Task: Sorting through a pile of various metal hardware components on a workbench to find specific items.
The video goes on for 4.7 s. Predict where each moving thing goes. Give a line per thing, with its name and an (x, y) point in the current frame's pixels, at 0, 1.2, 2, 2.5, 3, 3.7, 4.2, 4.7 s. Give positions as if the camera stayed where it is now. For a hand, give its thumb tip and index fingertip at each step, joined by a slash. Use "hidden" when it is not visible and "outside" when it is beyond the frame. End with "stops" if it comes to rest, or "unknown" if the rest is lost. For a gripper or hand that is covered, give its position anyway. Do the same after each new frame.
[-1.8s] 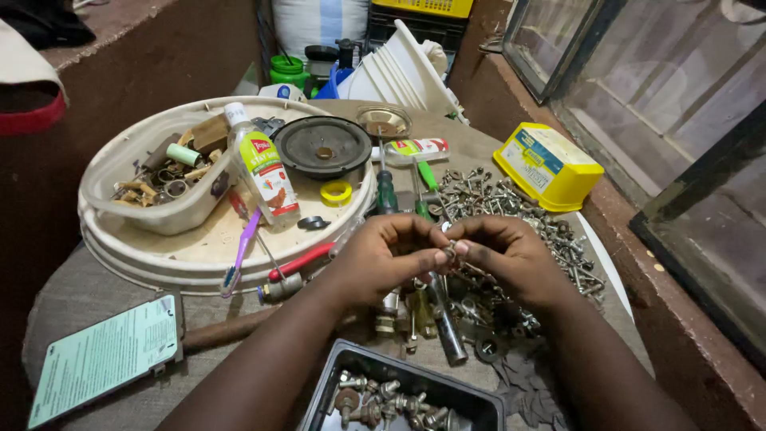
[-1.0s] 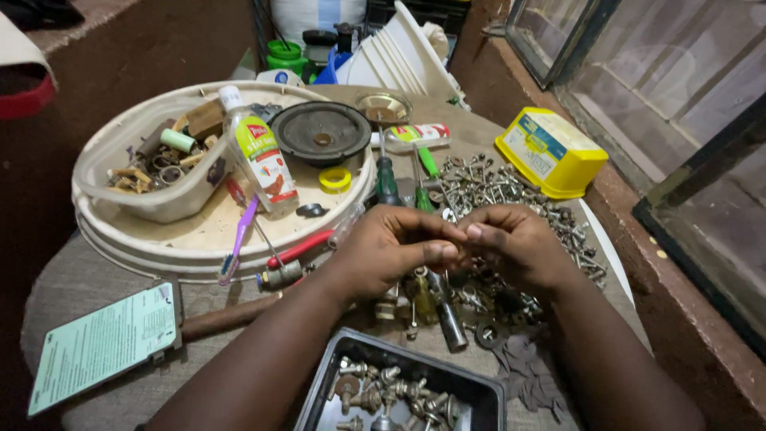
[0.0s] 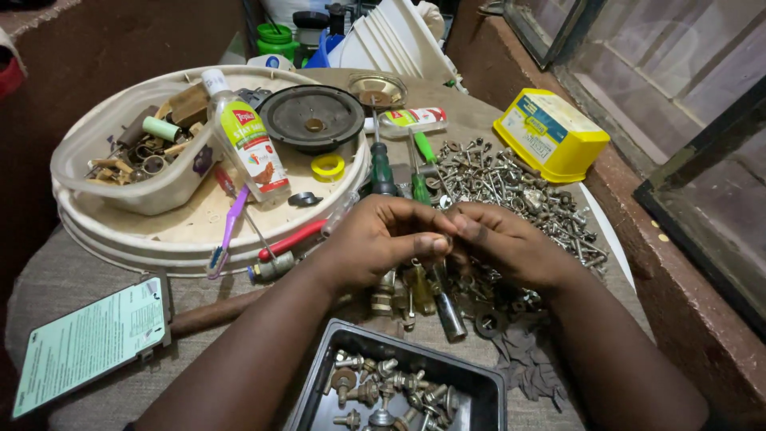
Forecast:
left hand: (446, 243)/(452, 225) (423, 250)/(431, 238) (421, 249)/(427, 240) (422, 253)/(430, 241) (425, 257)/(431, 245) (428, 263)/(433, 254) stops
right hand: (457, 218)/(454, 247) (488, 182)/(463, 165) (498, 221)/(498, 212) (513, 196)/(508, 181) (516, 175)/(512, 165) (554, 243)/(555, 238) (547, 207)/(544, 198) (540, 231)/(514, 228)

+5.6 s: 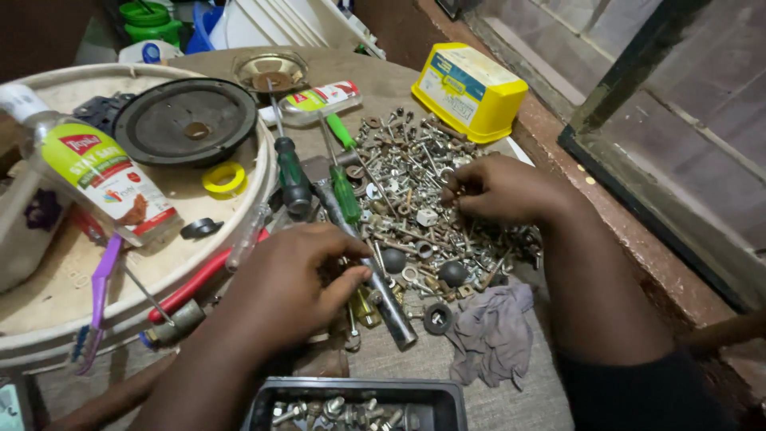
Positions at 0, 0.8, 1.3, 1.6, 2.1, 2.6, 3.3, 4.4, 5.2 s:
right hand: (463, 205)/(445, 204) (441, 193)/(411, 190) (437, 168)/(427, 160) (416, 179)/(391, 163) (416, 190)/(397, 163) (407, 198)/(393, 189) (414, 192)/(403, 157) (431, 201)/(406, 158) (490, 160)/(485, 143)

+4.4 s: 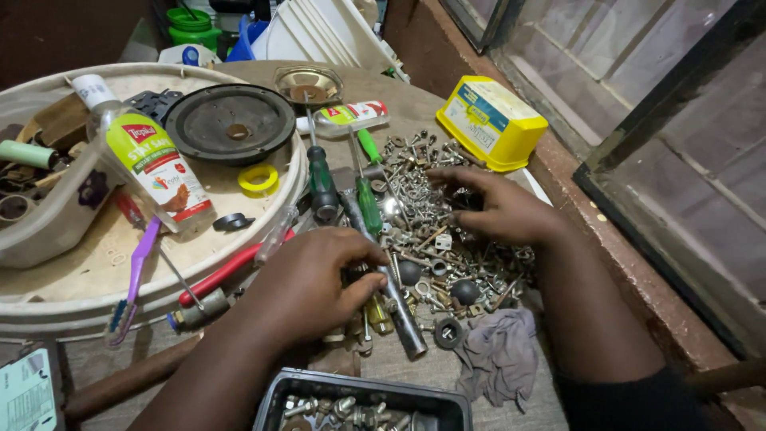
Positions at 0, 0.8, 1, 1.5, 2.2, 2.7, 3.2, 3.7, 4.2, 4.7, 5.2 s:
right hand: (450, 217)/(430, 174) (509, 184)/(505, 168) (527, 211)/(519, 206) (498, 293)/(487, 252) (529, 223)/(529, 212) (545, 221)/(536, 207) (545, 208)/(538, 196) (546, 219)/(529, 209) (526, 218)/(512, 212) (543, 186)/(540, 174) (528, 202)/(539, 165)

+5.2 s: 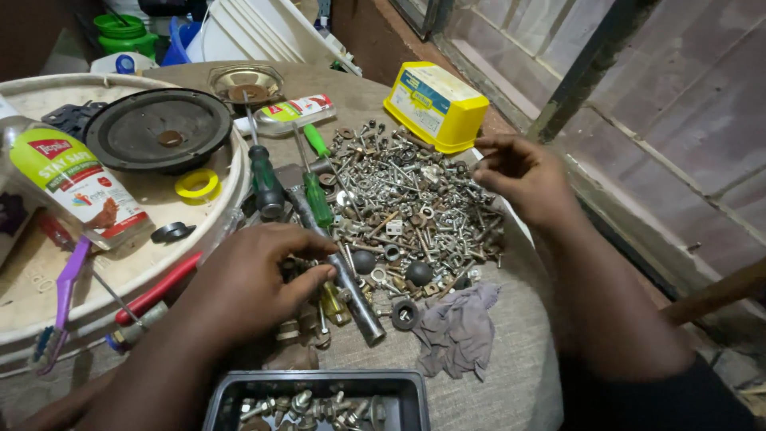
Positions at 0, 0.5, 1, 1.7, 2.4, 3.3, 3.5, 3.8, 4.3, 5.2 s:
short silver bolt: hidden hidden hidden (389, 162) (317, 211) (320, 204) stops
small metal washer: hidden (341, 255) (335, 243) (326, 226) (313, 208) (316, 204) (318, 202) (319, 205) hidden hidden
left hand: (328, 273)/(337, 255) (339, 268)/(340, 263) (328, 263)/(331, 259) (317, 233)/(325, 227) (309, 210)/(320, 217) (320, 210)/(317, 192) (318, 211)/(317, 191) (321, 212)/(317, 192) (317, 210)/(313, 190) (317, 208)/(319, 205)
right hand: (471, 180)/(478, 144) (351, 262)/(343, 249) (462, 187)/(454, 180) (403, 169)/(399, 148) (318, 219)/(313, 191) (331, 209)/(319, 196) (350, 181)/(341, 217) (333, 209)/(323, 197) (331, 202)/(326, 221) (338, 194)/(335, 225)

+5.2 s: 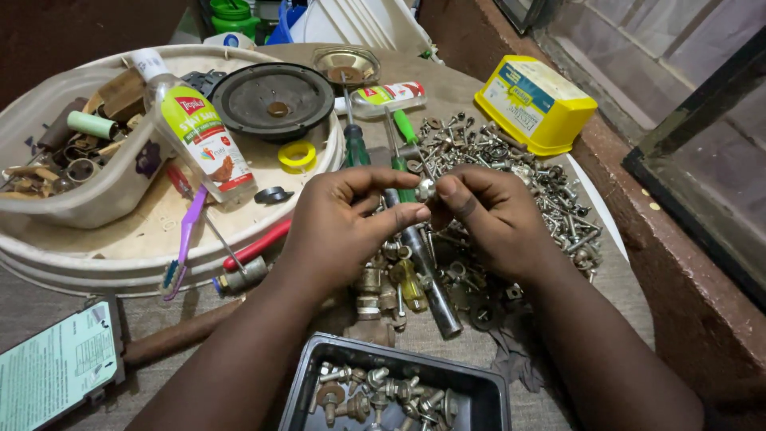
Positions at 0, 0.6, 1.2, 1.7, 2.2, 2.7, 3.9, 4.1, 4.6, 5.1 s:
small hex nut: (423, 192) (424, 185) (422, 186) (414, 184) (416, 188) (416, 186) (409, 184) stops
left hand: (422, 193)/(422, 190) (392, 222)/(391, 139) (392, 208)/(421, 167) (397, 214)/(420, 178) (409, 213)/(424, 183) (413, 210)/(423, 186) (416, 197)/(424, 189) (414, 195)/(421, 186) stops
right hand: (444, 182)/(434, 213) (443, 179)/(431, 197) (443, 181)/(432, 196) (439, 196)/(440, 172) (445, 178)/(429, 186) (435, 184)/(415, 202) (423, 205)/(422, 179) (427, 197)/(418, 203) (418, 200)/(419, 192) (423, 199)/(410, 209)

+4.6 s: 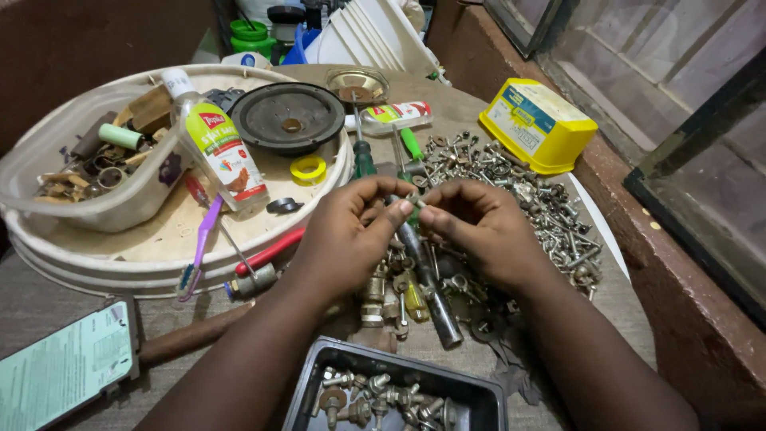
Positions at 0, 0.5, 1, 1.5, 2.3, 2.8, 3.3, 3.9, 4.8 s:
short silver bolt: (419, 202) (424, 203) (448, 190) hidden hidden hidden hidden (422, 196) (426, 200)
small metal washer: hidden hidden (428, 198) (421, 207) (410, 219) (411, 214) (412, 202) (410, 186) (421, 200)
left hand: (416, 208)/(422, 195) (414, 209)/(421, 197) (413, 193)/(417, 190) (387, 200)/(396, 193) (372, 202)/(385, 220) (375, 210)/(399, 220) (403, 206)/(410, 196) (413, 192)/(414, 190) (413, 209)/(421, 195)
right hand: (421, 211)/(422, 204) (426, 211)/(413, 220) (431, 204)/(459, 204) (409, 231)/(394, 208) (418, 220)/(418, 191) (421, 222)/(426, 186) (449, 188)/(431, 170) (435, 207)/(436, 172) (425, 208)/(424, 189)

